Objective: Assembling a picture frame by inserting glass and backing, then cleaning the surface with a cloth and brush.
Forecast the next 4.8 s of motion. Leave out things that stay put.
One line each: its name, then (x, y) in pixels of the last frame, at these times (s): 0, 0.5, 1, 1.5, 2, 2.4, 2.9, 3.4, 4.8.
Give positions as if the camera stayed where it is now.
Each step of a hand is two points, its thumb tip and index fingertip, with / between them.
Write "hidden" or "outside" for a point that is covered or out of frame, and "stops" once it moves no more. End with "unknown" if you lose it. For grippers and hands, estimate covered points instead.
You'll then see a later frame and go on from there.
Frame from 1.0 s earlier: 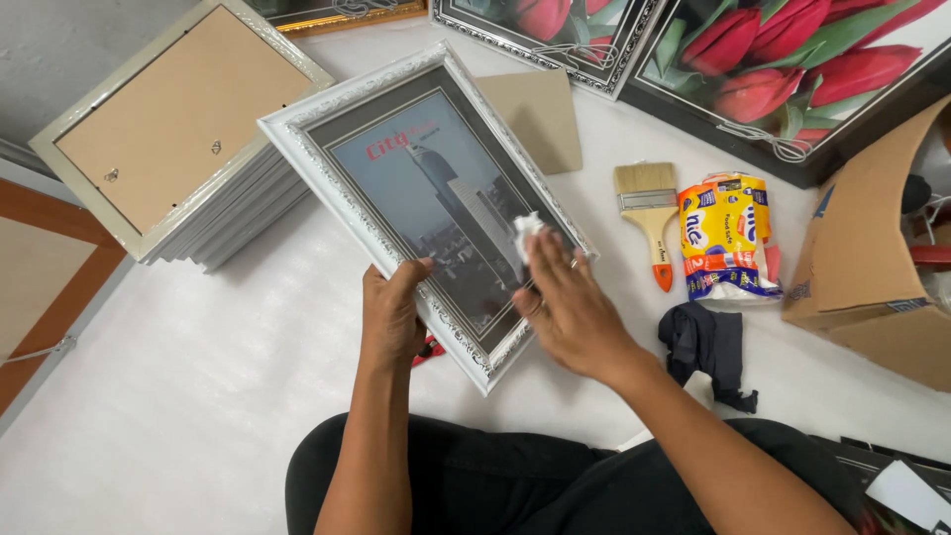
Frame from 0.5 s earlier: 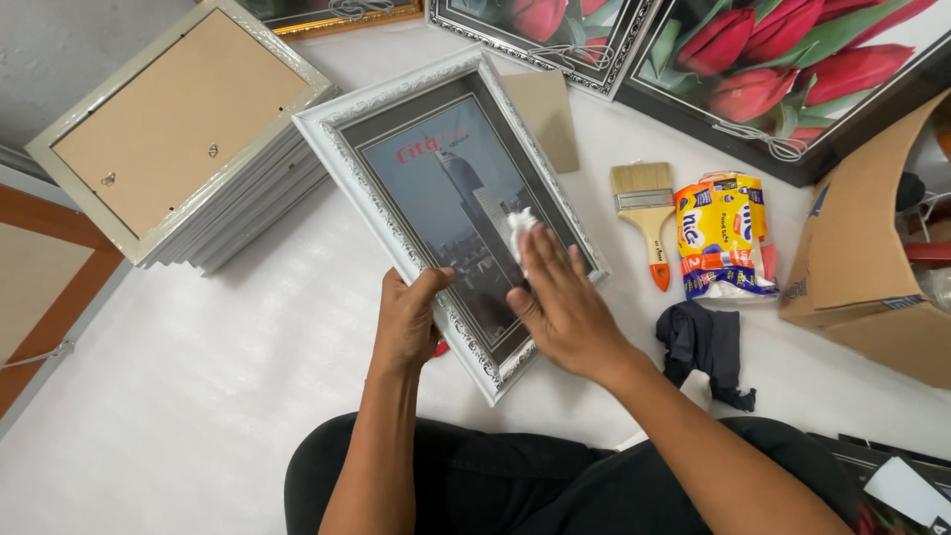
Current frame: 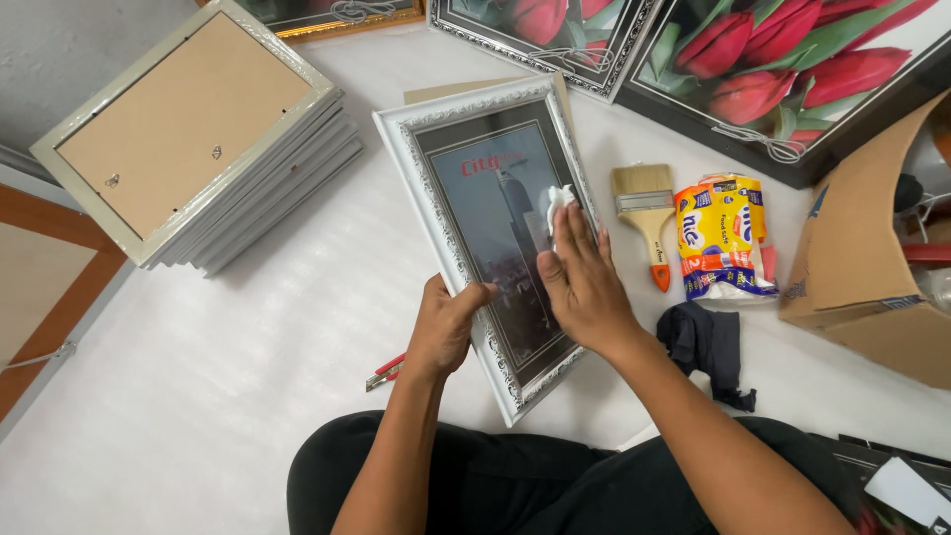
white picture frame with city print: (498, 238) (524, 245) (592, 272) (572, 274) (436, 215) (424, 209) (491, 219) (492, 216) (588, 278)
crumpled white tissue: (560, 204) (589, 194) (555, 179) (643, 152) (545, 227) (464, 290) (485, 271) (480, 264) (579, 173)
left hand: (491, 295)/(492, 285) (503, 307)/(505, 300) (533, 333)/(536, 337) (518, 329)/(524, 326) (433, 279)/(426, 268) (422, 273)/(415, 265) (468, 261)/(484, 276) (467, 261)/(492, 299) (550, 303)/(537, 345)
right hand: (541, 254)/(558, 207) (552, 249)/(585, 203) (528, 278)/(554, 191) (610, 214)/(631, 158) (532, 280)/(548, 235) (476, 376)/(468, 295) (465, 393)/(479, 283) (470, 394)/(472, 272) (574, 251)/(578, 180)

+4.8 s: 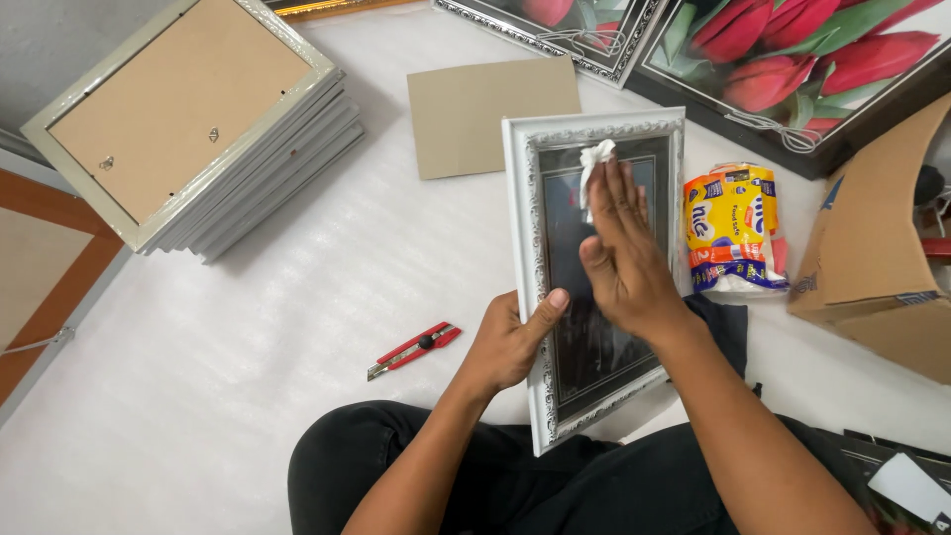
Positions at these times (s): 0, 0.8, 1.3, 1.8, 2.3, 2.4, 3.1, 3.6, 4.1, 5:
white picture frame with city print: (602, 270) (537, 234) (491, 223) (483, 214) (455, 209) (454, 205) (539, 251) (574, 272) (511, 253) (470, 235)
crumpled white tissue: (596, 160) (590, 180) (549, 206) (537, 227) (542, 266) (552, 264) (591, 194) (571, 186) (536, 249) (597, 265)
left hand: (562, 295)/(547, 338) (520, 267)/(511, 308) (468, 250)/(476, 282) (460, 242)/(468, 274) (434, 240)/(441, 267) (431, 235)/(441, 265) (510, 265)/(493, 305) (544, 299)/(520, 328) (499, 263)/(490, 290) (440, 253)/(450, 255)
right hand: (589, 242)/(594, 168) (560, 246)/(584, 185) (524, 275)/(550, 213) (517, 289)/(537, 235) (496, 318)/(541, 279) (504, 316)/(552, 278) (542, 257)/(588, 205) (537, 270)/(565, 194) (545, 275)/(529, 253) (612, 283)/(600, 237)

